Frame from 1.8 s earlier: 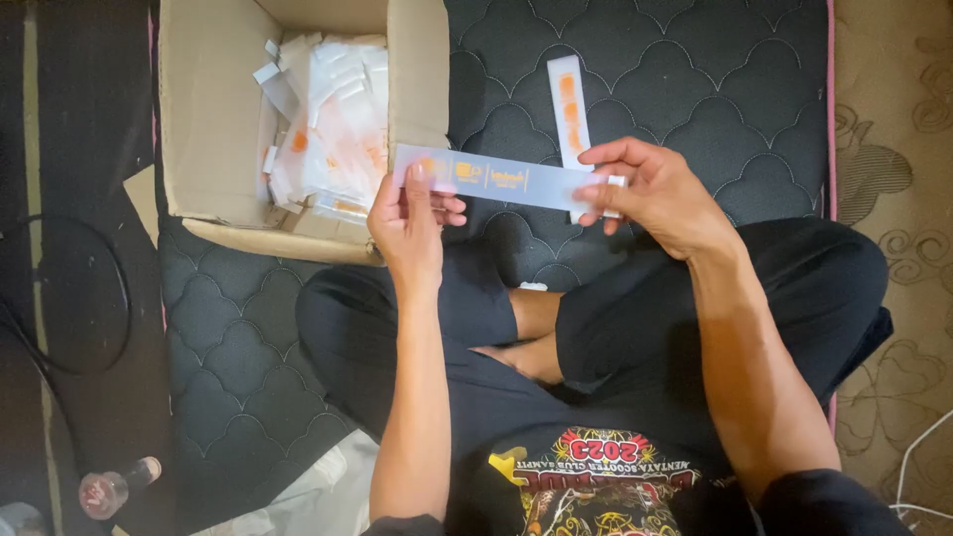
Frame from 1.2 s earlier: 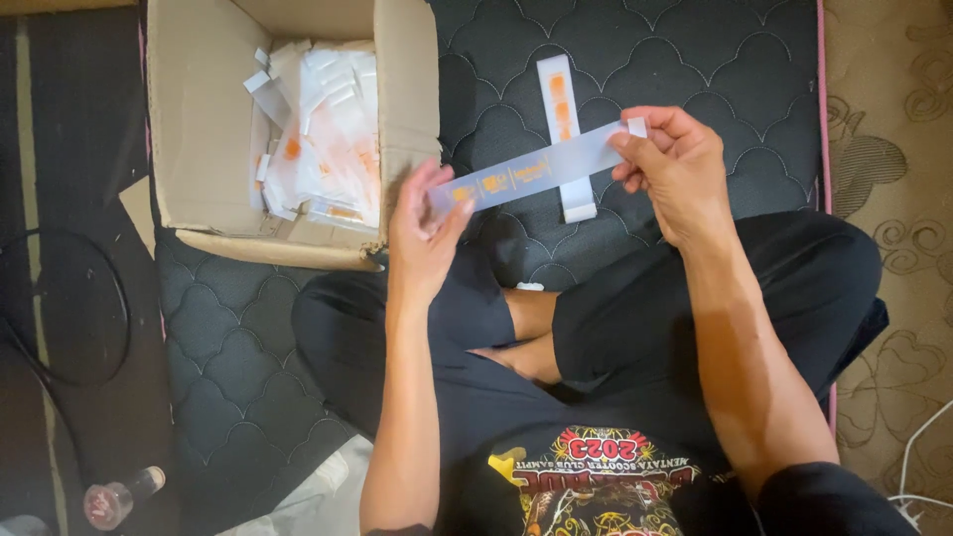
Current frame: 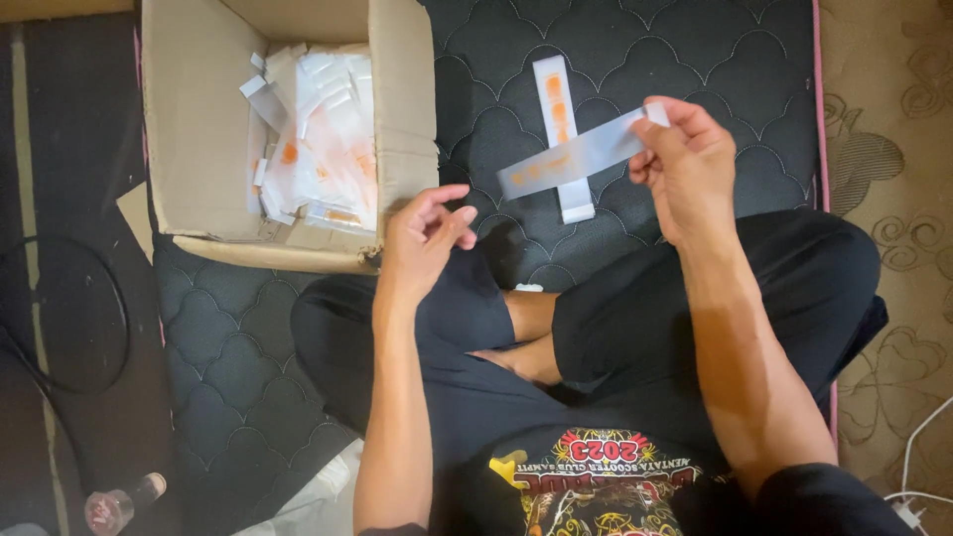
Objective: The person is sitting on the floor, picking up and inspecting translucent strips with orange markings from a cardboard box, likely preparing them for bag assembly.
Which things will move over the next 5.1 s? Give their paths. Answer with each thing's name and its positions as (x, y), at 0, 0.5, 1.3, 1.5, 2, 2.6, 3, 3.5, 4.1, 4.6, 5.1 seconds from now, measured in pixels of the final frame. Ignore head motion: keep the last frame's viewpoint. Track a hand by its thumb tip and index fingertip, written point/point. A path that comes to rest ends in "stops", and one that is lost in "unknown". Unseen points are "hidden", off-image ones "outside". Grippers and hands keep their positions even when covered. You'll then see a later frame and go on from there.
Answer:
translucent strip with orange print: (584, 155) (525, 188) (540, 199) (549, 194) (545, 181) (546, 178) (546, 177) (540, 170) (564, 171) (528, 216) (534, 217)
left hand: (470, 211)/(470, 192) (532, 184)/(514, 137) (560, 205)/(554, 186) (537, 215)/(534, 204) (470, 210)/(473, 208) (469, 208)/(470, 207) (466, 207)/(474, 206) (485, 236)/(492, 233) (488, 219)/(485, 189) (528, 182)/(530, 180) (543, 218)/(547, 214)
right hand: (637, 122)/(645, 107) (622, 174)/(598, 181) (570, 187)/(570, 125) (593, 161)/(603, 110) (613, 140)/(624, 105) (623, 132)/(628, 107) (623, 129)/(623, 119) (610, 87)/(613, 62) (583, 134)/(554, 101) (545, 166)/(540, 124) (559, 122)/(558, 119)

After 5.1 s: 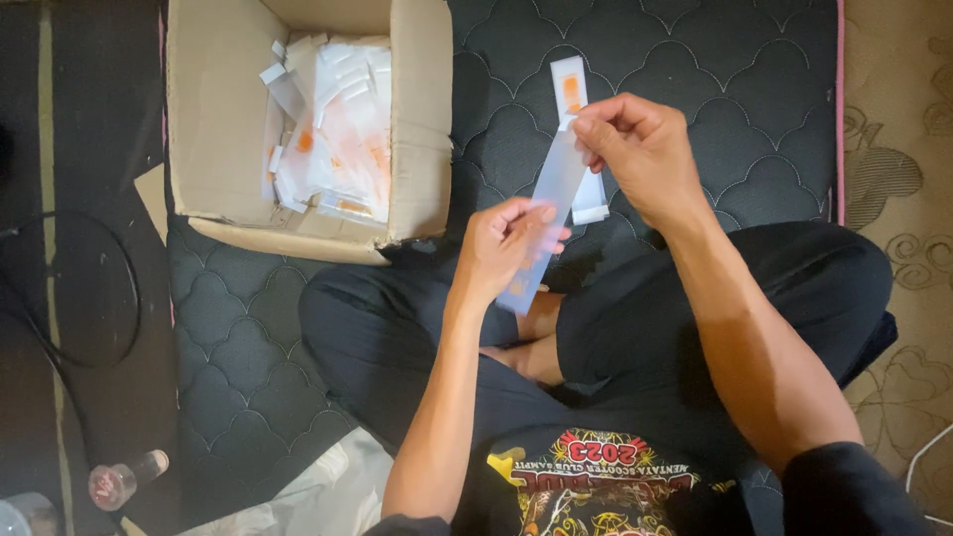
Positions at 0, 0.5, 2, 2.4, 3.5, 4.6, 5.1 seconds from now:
translucent strip with orange print: (546, 216) (531, 200) (445, 233) (467, 216) (495, 208) (570, 184) (609, 228)
left hand: (556, 217)/(559, 214) (530, 196)/(545, 185) (350, 215)/(377, 163) (374, 221)/(400, 173) (436, 214)/(453, 189) (525, 247)/(503, 207) (590, 236)/(581, 194)
right hand: (577, 122)/(576, 120) (567, 163)/(533, 173) (519, 246)/(521, 264) (557, 208)/(550, 202) (584, 177)/(574, 175) (643, 127)/(640, 136) (624, 129)/(630, 149)

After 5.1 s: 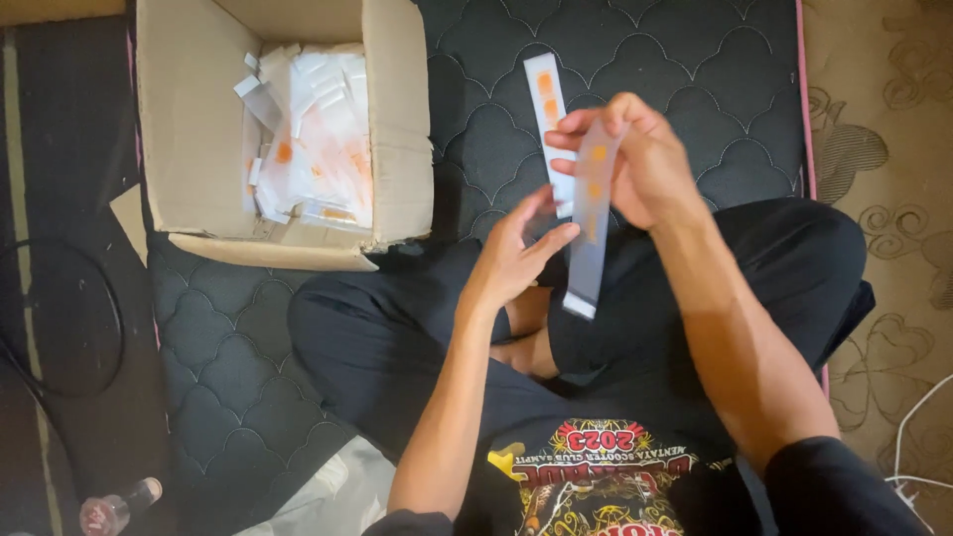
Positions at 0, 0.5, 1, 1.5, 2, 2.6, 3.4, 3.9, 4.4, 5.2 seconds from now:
translucent strip with orange print: (591, 216) (551, 180) (557, 138) (554, 136) stops
translucent strip with orange print: hidden hidden hidden hidden hidden (390, 139) (332, 124) (505, 149) (515, 148) (536, 156)
left hand: (574, 226)/(562, 185) (541, 176)/(546, 174) (549, 199)/(534, 184) (568, 207)/(551, 188) (415, 201)/(412, 183) (394, 213)/(371, 202) (367, 185)/(347, 180) (522, 223)/(493, 180) (498, 184)/(503, 164) (505, 208)/(507, 199)
right hand: (599, 118)/(606, 137) (565, 184)/(561, 174) (589, 152)/(592, 139) (584, 170)/(576, 149) (459, 213)/(442, 189) (399, 222)/(399, 217) (393, 218)/(383, 200) (526, 169)/(520, 165) (515, 179)/(521, 165) (544, 145)/(545, 143)

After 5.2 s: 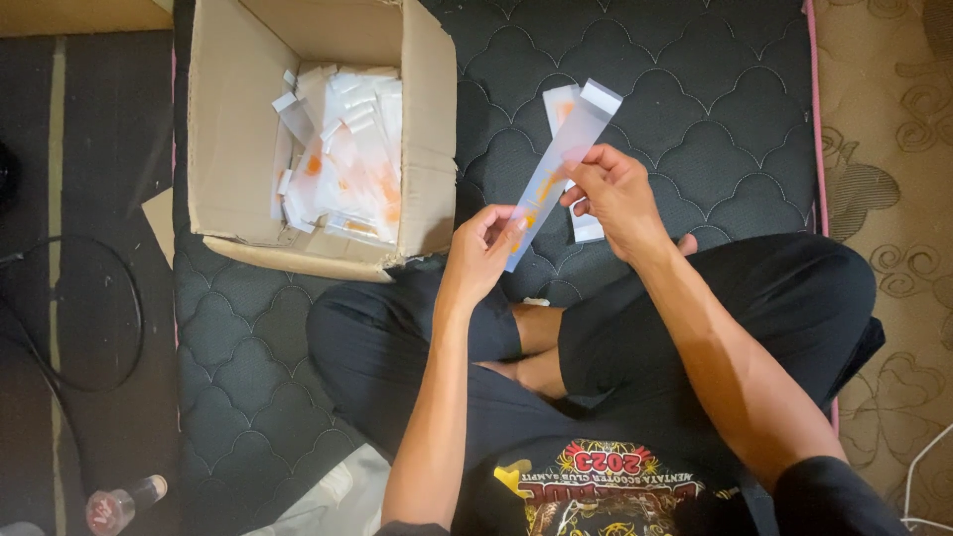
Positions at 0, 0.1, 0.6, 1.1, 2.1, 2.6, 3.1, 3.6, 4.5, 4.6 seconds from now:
translucent strip with orange print: (557, 174) (556, 176) (557, 195) (536, 224) (542, 221) (535, 195) (535, 192) (518, 193) (534, 208) (515, 233)
left hand: (525, 223)/(526, 214) (531, 223)/(535, 221) (526, 223)/(526, 208) (554, 185)/(563, 199) (550, 203)/(544, 198) (518, 238)/(534, 250) (477, 248)/(486, 233) (449, 236)/(462, 219) (499, 221)/(486, 189) (530, 198)/(522, 178)
right hand: (565, 165)/(566, 162) (565, 171)/(565, 167) (589, 145)/(565, 143) (560, 168)/(535, 169) (562, 172)/(566, 143) (545, 124)/(554, 97) (573, 128)/(584, 112) (511, 198)/(500, 220) (564, 148)/(569, 177) (537, 166)/(547, 199)

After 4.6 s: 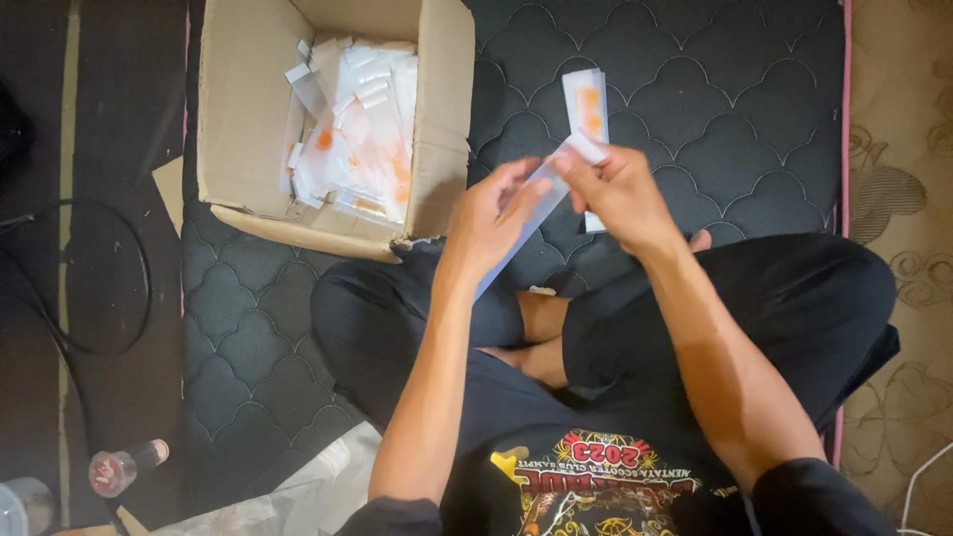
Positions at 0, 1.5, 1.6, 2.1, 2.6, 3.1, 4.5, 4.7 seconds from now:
translucent strip with orange print: (527, 219) (575, 163) (561, 168) (562, 167) (560, 166) (573, 186) (564, 140) (589, 158)
left hand: (545, 183)/(537, 162) (472, 202)/(486, 195) (460, 204)/(477, 198) (468, 205)/(483, 203) (467, 205)/(472, 189) (487, 230)/(496, 222) (472, 193)/(486, 174) (493, 194)/(508, 177)
right hand: (554, 150)/(562, 185) (576, 150)/(559, 151) (617, 123)/(598, 120) (625, 110)/(609, 115) (629, 110)/(614, 114) (661, 96)/(639, 92) (666, 106)/(610, 144) (507, 204)/(498, 211)

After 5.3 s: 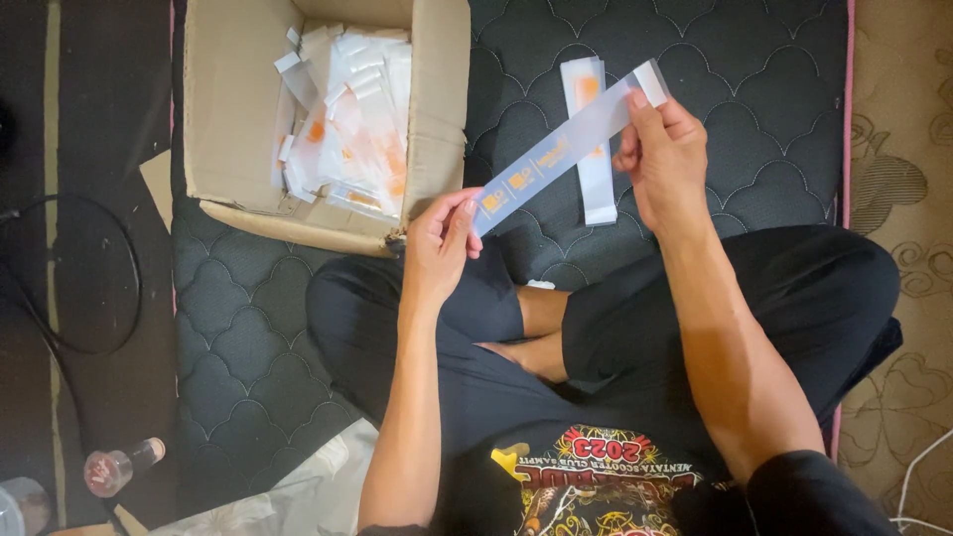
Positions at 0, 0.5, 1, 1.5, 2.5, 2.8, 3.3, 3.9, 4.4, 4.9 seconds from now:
translucent strip with orange print: (563, 149) (567, 146) (558, 189) (528, 219) (524, 211) (533, 235) (523, 238) (528, 211) (512, 231) (519, 203)
left hand: (468, 204)/(482, 192) (480, 213)/(492, 200) (503, 179)/(490, 143) (470, 141)/(491, 139) (444, 143)/(477, 118) (516, 170)/(516, 126) (536, 174)/(527, 132) (514, 225)/(519, 211) (518, 220)/(526, 217) (500, 218)/(505, 216)
right hand: (635, 95)/(625, 113) (644, 105)/(627, 106) (554, 152)/(539, 139) (522, 183)/(536, 224) (556, 216)/(545, 194) (532, 171)/(524, 167) (550, 170)/(541, 179) (610, 127)/(598, 138) (565, 174)/(525, 169) (654, 142)/(572, 154)

